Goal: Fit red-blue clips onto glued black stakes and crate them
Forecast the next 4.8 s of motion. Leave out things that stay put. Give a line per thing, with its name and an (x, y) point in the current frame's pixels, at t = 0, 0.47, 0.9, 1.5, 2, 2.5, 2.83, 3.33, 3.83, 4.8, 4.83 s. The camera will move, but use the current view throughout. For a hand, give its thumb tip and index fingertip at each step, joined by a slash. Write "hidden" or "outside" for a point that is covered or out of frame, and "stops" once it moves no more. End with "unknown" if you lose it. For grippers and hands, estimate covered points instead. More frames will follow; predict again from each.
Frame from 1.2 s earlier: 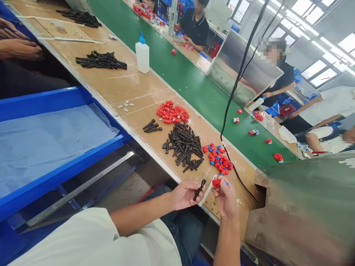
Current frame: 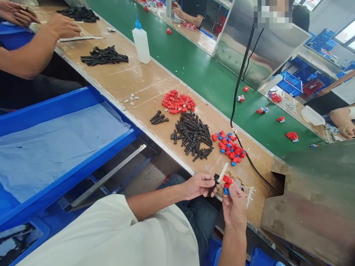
black plastic stake: (214, 185) (217, 185) (216, 187) (215, 193) (220, 195) (218, 204) (215, 216) (224, 192) (224, 201) outside outside
red and blue clip: (227, 183) (227, 186) (222, 187) (215, 200) (220, 201) (218, 211) (213, 225) (229, 207) (225, 218) outside outside
left hand: (216, 182)/(216, 186) (221, 190)/(214, 192) (220, 193)/(208, 192) (216, 193)/(205, 193) (215, 208)/(218, 193) (212, 217)/(213, 199) (206, 233)/(212, 211) (221, 187)/(234, 183) (223, 212)/(230, 217) outside outside
right hand: (231, 184)/(225, 179) (228, 187)/(225, 182) (222, 189)/(222, 183) (215, 206)/(217, 193) (218, 204)/(221, 194) (215, 210)/(219, 203) (210, 222)/(216, 216) (233, 203)/(219, 207) (227, 214)/(211, 214) outside outside

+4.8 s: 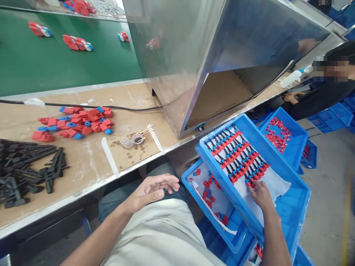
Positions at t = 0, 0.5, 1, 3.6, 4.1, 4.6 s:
black plastic stake: hidden hidden hidden hidden (20, 149) (86, 154)
left hand: (162, 194)/(176, 182) (161, 194)/(174, 185) (162, 191)/(173, 185) (52, 149)/(54, 144) (5, 149)/(44, 146) (77, 154)/(98, 152)

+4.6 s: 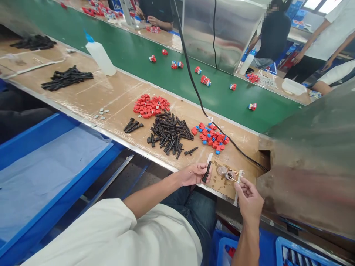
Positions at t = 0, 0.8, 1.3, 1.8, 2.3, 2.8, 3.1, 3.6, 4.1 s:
black plastic stake: (207, 172) (208, 171) (212, 176) (216, 175) (216, 176) (216, 179) (214, 180) (211, 179) (209, 175)
cotton swab: (235, 180) (239, 176) (235, 177) (240, 180) (241, 189) (230, 191) (223, 192) (224, 193) (235, 204)
left hand: (208, 173)/(208, 174) (208, 170)/(210, 172) (214, 175)/(215, 176) (218, 175)/(217, 174) (218, 176)/(218, 175) (217, 179)/(219, 179) (218, 181)/(219, 182) (214, 181)/(215, 182) (211, 176)/(213, 176)
right hand: (236, 183)/(239, 180) (239, 178)/(238, 179) (236, 179)/(232, 176) (242, 178)/(243, 181) (247, 189)/(244, 190) (233, 191)/(231, 191) (223, 196)/(221, 192) (226, 196)/(223, 192) (234, 207)/(236, 203)

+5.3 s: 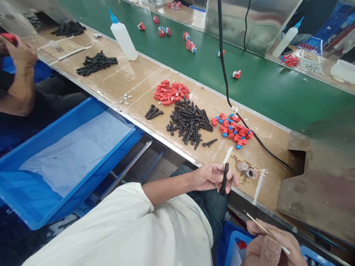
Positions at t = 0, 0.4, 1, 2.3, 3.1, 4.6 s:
black plastic stake: (225, 179) (223, 180) (224, 175) (218, 171) (215, 189) (220, 190)
left hand: (222, 178)/(225, 178) (222, 180)/(224, 180) (222, 174)/(225, 175) (217, 169)/(221, 174) (213, 187)/(216, 194) (221, 188)/(222, 194)

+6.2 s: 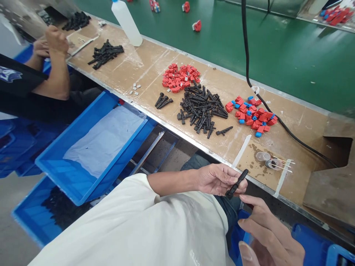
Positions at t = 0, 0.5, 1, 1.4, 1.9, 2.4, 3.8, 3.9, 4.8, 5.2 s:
black plastic stake: (237, 184) (234, 183) (235, 185) (235, 188) (231, 164) (237, 161) (262, 164) (262, 165) (254, 164) (255, 168)
cotton swab: hidden hidden hidden hidden hidden (286, 166) (310, 197) (302, 201) (257, 183) (268, 185)
left hand: (237, 181)/(237, 188) (234, 181)/(234, 189) (235, 189)/(235, 195) (241, 193)/(236, 200) (233, 164)/(231, 169) (239, 161)/(235, 165) (267, 163)/(262, 166) (268, 165)/(262, 167) (261, 164)/(257, 171) (263, 171)/(259, 176)

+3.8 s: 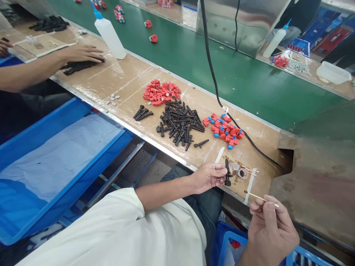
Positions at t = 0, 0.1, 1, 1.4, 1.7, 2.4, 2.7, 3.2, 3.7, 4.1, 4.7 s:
black plastic stake: (227, 172) (228, 173) (221, 173) (222, 176) (218, 175) (217, 174) (214, 169) (215, 171) (213, 169) (209, 165) (182, 155)
cotton swab: (261, 199) (255, 202) (223, 190) (231, 191) (228, 190) (228, 190) (225, 191) (238, 196) (259, 193) (256, 181) hidden
left hand: (230, 171)/(229, 174) (230, 173)/(229, 175) (225, 173)/(225, 179) (225, 179)/(226, 184) (221, 176)/(225, 182) (220, 176)/(223, 182) (218, 170)/(222, 176) (216, 170)/(219, 175) (213, 169)/(216, 172) (210, 165)/(212, 166) (180, 156)/(183, 158)
right hand: (267, 200)/(265, 199) (259, 205)/(257, 202) (226, 201)/(220, 199) (232, 193)/(229, 189) (229, 191)/(228, 188) (226, 191)/(227, 191) (225, 194)/(223, 190) (238, 197)/(238, 194) (261, 193)/(262, 194) (254, 179)/(254, 181) (242, 166)/(245, 164)

